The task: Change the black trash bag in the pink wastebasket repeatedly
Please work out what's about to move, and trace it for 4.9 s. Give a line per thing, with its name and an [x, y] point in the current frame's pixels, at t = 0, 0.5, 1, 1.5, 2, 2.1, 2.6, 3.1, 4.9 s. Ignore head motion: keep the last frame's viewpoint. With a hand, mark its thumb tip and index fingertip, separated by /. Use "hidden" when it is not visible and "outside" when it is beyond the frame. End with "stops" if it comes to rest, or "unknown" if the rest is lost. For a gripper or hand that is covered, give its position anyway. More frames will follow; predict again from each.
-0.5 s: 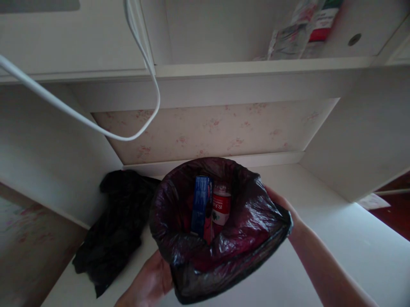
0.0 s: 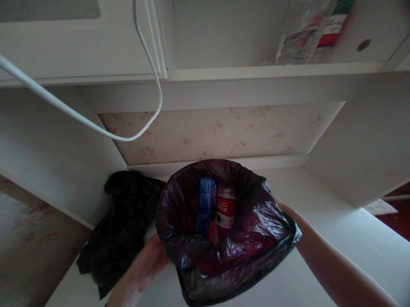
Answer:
black trash bag with rubbish: [221, 229] [219, 222] [219, 217] [220, 217] [219, 216] [220, 215] [215, 220] [219, 211] [223, 218]
pink plastic wastebasket: [215, 223] [214, 218] [221, 250] stops
left hand: [177, 228]/[183, 232] [167, 203]/[167, 204] [165, 171]/[161, 174] [170, 167]/[163, 161] [179, 169]/[176, 163] [176, 162]/[170, 157] [157, 202]/[157, 190] unknown

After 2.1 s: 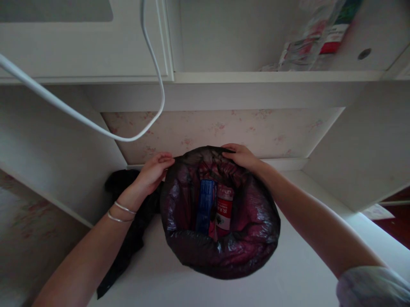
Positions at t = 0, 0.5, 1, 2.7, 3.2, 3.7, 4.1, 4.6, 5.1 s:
black trash bag with rubbish: [220, 215] [216, 220] [219, 212] [225, 218] [229, 217] [222, 209] [216, 202] [214, 200] [213, 196]
left hand: [178, 162]/[172, 157] [159, 201]/[158, 189] unknown
right hand: [220, 154]/[220, 151] [258, 178]/[250, 171] [306, 177]/[297, 163] [319, 255]/[318, 246] [361, 232]/[355, 175] [310, 174]/[314, 172] [321, 179]/[294, 163] [251, 193]/[240, 169] [283, 155]/[263, 152]

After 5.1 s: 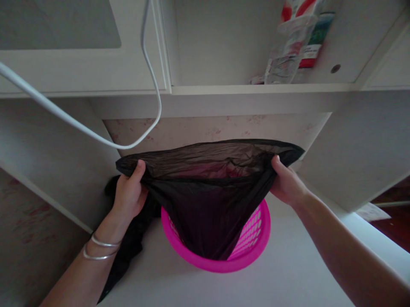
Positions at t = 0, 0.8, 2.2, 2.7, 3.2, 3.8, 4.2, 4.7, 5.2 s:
black trash bag with rubbish: [209, 196] [208, 212] [230, 126] hidden hidden [221, 246] [210, 262] [202, 253] [198, 248]
pink plastic wastebasket: [217, 243] [217, 243] [216, 220] [206, 189] [215, 180] stops
right hand: [270, 157]/[254, 155] [232, 216]/[222, 188] [252, 57]/[280, 21] unknown

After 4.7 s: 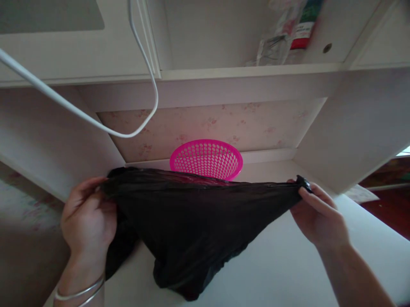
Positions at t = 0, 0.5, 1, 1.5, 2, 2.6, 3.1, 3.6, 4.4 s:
black trash bag with rubbish: [195, 226] [194, 227] [193, 224] [189, 222] [200, 221] [194, 219] [200, 226] [208, 244] [217, 246]
right hand: [298, 189]/[299, 183] [287, 196]/[287, 182] [327, 167]/[346, 168] [282, 182]/[278, 169] [309, 165]/[323, 153] [330, 185]/[300, 152] [278, 172]/[266, 173] [232, 201]/[213, 205] [219, 224]/[209, 205]

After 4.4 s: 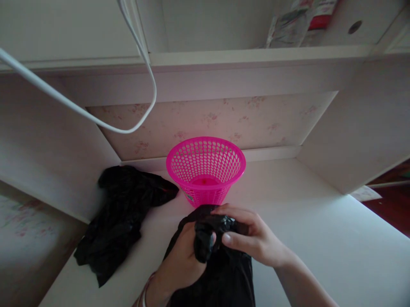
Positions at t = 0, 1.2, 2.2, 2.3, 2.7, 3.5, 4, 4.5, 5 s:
black trash bag with rubbish: [218, 264] [208, 270] [217, 276] [218, 277] [220, 268] [216, 280] [208, 284] [241, 270] [305, 213]
left hand: [215, 230]/[219, 239] [213, 235]/[212, 237] [211, 264]/[212, 276] [211, 266]/[213, 279] [207, 265]/[205, 280] [206, 256]/[199, 269] [221, 234]/[206, 249] [215, 242]/[204, 219] [210, 254]/[209, 256]
right hand: [220, 239]/[209, 215] [218, 267]/[213, 255] [227, 265]/[207, 228] [227, 265]/[207, 231] [225, 224]/[219, 218] [233, 218]/[226, 218] [204, 281]/[203, 223] [243, 236]/[236, 243] [312, 179]/[297, 188]

